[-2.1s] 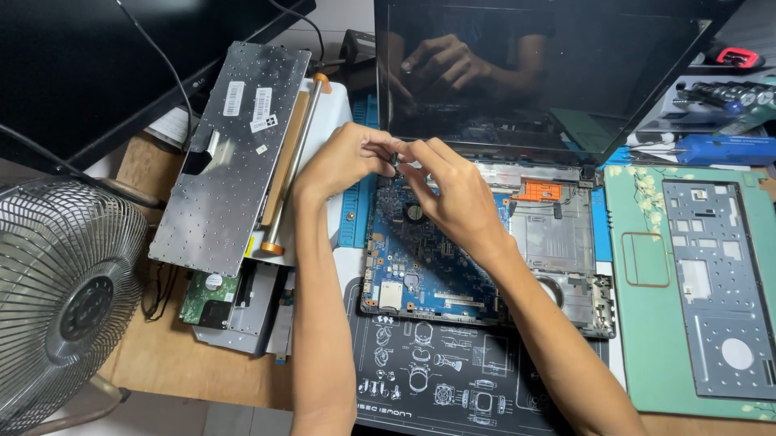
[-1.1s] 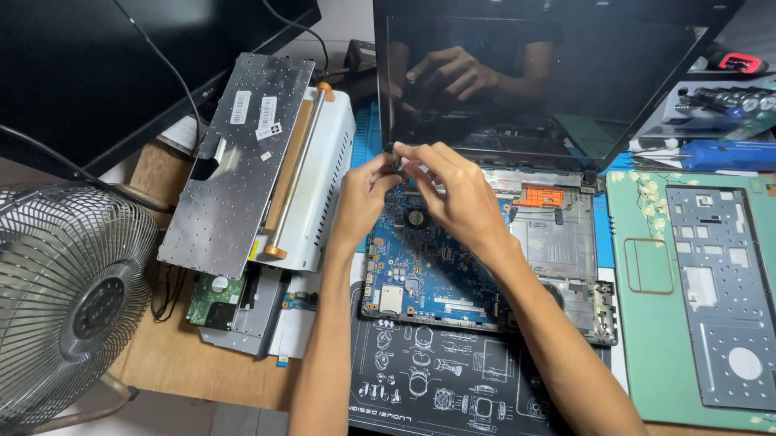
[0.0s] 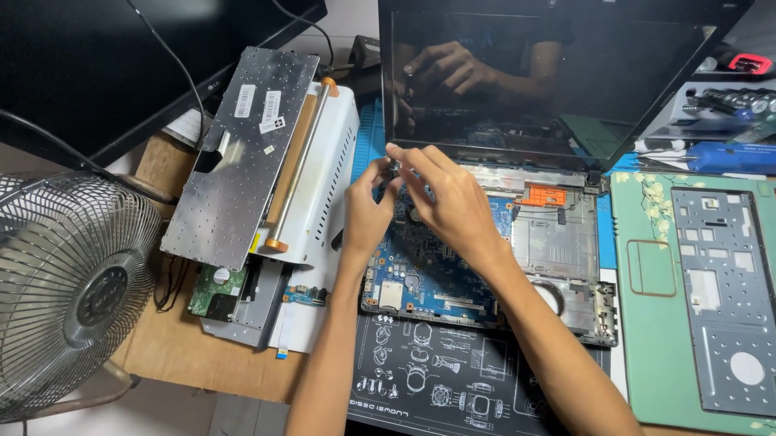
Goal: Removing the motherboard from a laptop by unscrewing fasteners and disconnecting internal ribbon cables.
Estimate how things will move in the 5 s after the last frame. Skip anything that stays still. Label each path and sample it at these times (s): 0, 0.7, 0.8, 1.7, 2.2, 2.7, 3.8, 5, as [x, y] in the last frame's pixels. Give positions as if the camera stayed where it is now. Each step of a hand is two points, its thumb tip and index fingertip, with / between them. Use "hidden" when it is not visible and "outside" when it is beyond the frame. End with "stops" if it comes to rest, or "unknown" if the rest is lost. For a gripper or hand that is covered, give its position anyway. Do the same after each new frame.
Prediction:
left hand: [404, 178]/[401, 161] [401, 175]/[405, 159] [404, 174]/[402, 161] [398, 175]/[403, 161] [396, 176]/[400, 161] [399, 175]/[396, 163] [396, 175]/[398, 163] [376, 192]/[375, 165]

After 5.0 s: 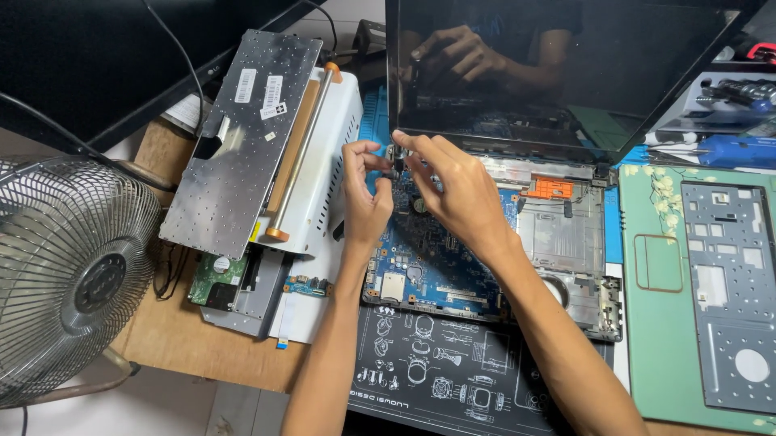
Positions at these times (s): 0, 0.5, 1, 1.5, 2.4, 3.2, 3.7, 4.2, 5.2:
left hand: [379, 181]/[378, 153] [376, 186]/[378, 127] [378, 190]/[379, 120] [382, 190]/[382, 117] [378, 187]/[375, 119] [375, 187]/[382, 125] [372, 187]/[380, 129] [372, 187]/[379, 128] [374, 185]/[383, 123]

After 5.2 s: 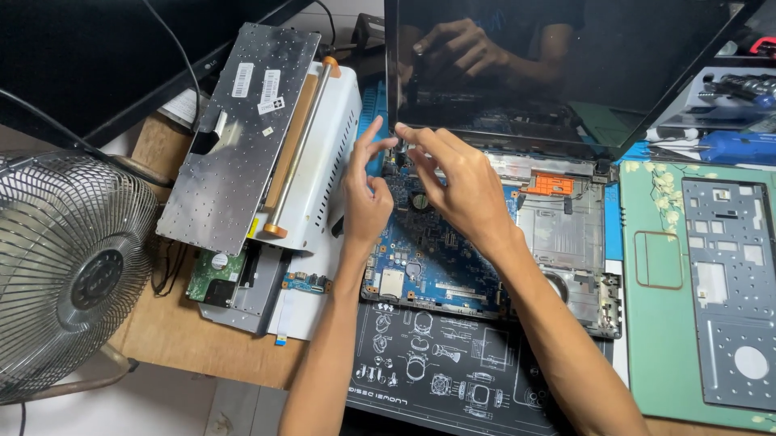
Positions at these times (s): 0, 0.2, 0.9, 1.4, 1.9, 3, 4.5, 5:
black precision screwdriver with silver cap: [401, 148] [400, 148] [423, 147] [459, 144] [472, 137] [468, 140] [391, 178] [385, 184]
left hand: [373, 182]/[382, 118] [376, 181]/[384, 122] [416, 166]/[415, 141] [440, 178]/[442, 178] [385, 172]/[388, 166] [353, 205]/[361, 208] [346, 182]/[353, 177] [345, 182]/[354, 176]
right hand: [413, 157]/[397, 138] [412, 157]/[396, 139] [421, 144]/[429, 128] [457, 129]/[471, 110] [467, 122]/[485, 108] [461, 127]/[476, 114] [396, 188]/[398, 176] [392, 189]/[394, 179]

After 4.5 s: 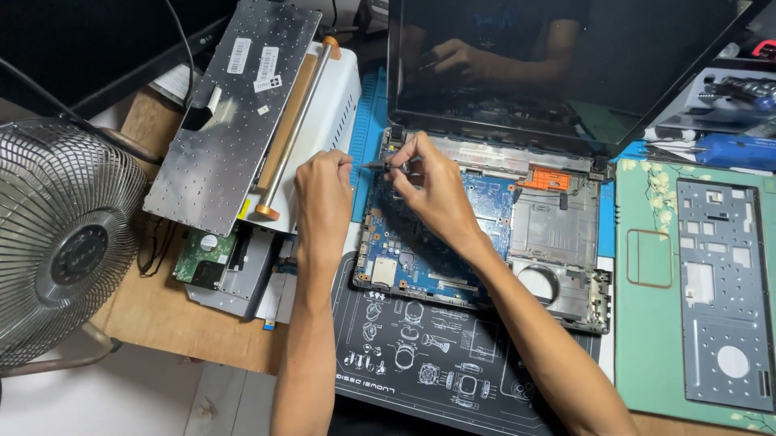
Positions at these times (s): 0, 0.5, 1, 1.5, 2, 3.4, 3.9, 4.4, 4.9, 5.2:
black precision screwdriver with silver cap: [388, 165] [382, 170] [408, 146] [412, 147] [415, 146] [428, 137] [431, 135] [429, 132] [435, 127] [435, 128]
left hand: [342, 167]/[349, 162] [341, 167]/[350, 161] [367, 165]/[373, 162] [375, 162]/[378, 160] [383, 160]/[382, 158] [393, 154]/[387, 149] [389, 154]/[391, 150] [397, 156]/[399, 150] [413, 156]/[411, 151] [415, 161]/[411, 153]
right hand: [393, 175]/[396, 162] [389, 176]/[391, 166] [412, 142]/[431, 132] [412, 140]/[436, 130] [413, 138]/[437, 129] [441, 120]/[465, 115] [441, 119]/[466, 111] [438, 120]/[436, 101] [442, 115]/[424, 109] [445, 114]/[428, 110]

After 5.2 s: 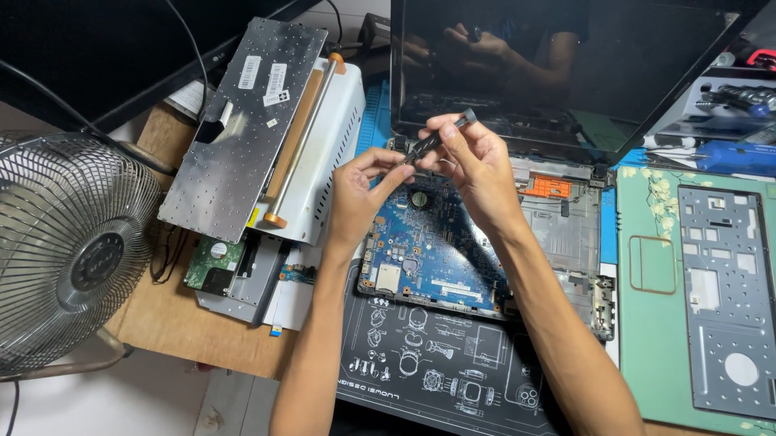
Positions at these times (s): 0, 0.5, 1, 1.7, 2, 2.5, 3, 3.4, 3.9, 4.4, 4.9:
black precision screwdriver with silver cap: [436, 137] [438, 137] [443, 136] [476, 138] [416, 161] [432, 190] [456, 201] [454, 197] [421, 178] [415, 172] [424, 162]
black tweezers: hidden hidden hidden hidden hidden hidden [668, 153] [656, 154] [653, 147] [655, 147] [536, 187]
left hand: [417, 169]/[414, 161] [415, 169]/[415, 163] [420, 168]/[421, 165] [405, 154]/[414, 151] [412, 155]/[432, 160] [428, 167]/[440, 173] [470, 181]/[473, 197] [473, 189]/[472, 205] [433, 179]/[413, 190] [417, 174]/[410, 181] [414, 167]/[410, 172]
right hand: [445, 123]/[429, 120] [444, 122]/[429, 119] [427, 138]/[422, 124] [466, 125]/[449, 141] [423, 150]/[417, 186] [453, 200]/[466, 216] [694, 159]/[681, 163] [696, 167]/[670, 159] [655, 155]/[666, 154] [646, 151]/[654, 144] [537, 179]/[529, 158]

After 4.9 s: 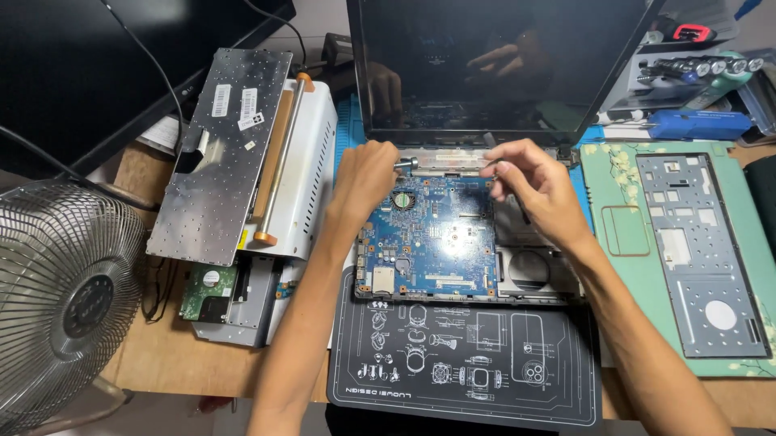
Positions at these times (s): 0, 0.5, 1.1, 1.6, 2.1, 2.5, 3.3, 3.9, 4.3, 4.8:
black tweezers: [504, 172] [471, 169] [452, 193] [443, 198] [436, 197] [434, 198] [431, 200] [428, 200] stops
right hand: [504, 164]/[493, 146] [447, 168]/[434, 168] [438, 190]/[438, 183] [430, 197]/[432, 193] [424, 195]/[425, 193] [423, 199]/[424, 197] [423, 202]/[426, 201] [421, 204]/[421, 204] stops

